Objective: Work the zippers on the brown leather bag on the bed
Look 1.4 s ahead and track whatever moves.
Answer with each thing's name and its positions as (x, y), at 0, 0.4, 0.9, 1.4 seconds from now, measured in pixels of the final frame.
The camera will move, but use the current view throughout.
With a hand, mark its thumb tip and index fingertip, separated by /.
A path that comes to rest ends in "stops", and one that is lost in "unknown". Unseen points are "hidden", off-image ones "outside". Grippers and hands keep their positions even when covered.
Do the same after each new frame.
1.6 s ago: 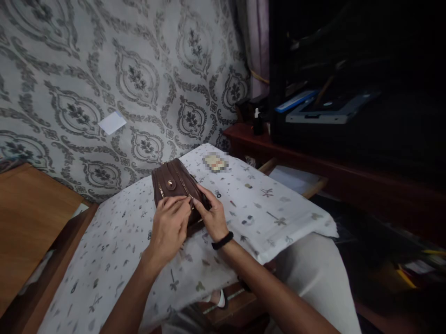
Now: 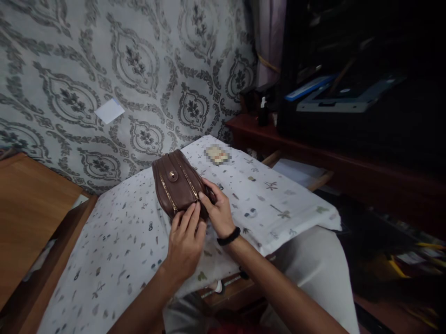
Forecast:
left hand: (200, 228)/(206, 223) (176, 226)/(177, 215) (178, 225)/(185, 218) (176, 216)/(180, 218)
right hand: (200, 192)/(200, 180) (194, 204)/(197, 210) (199, 202)/(200, 206) (198, 203)/(197, 206)

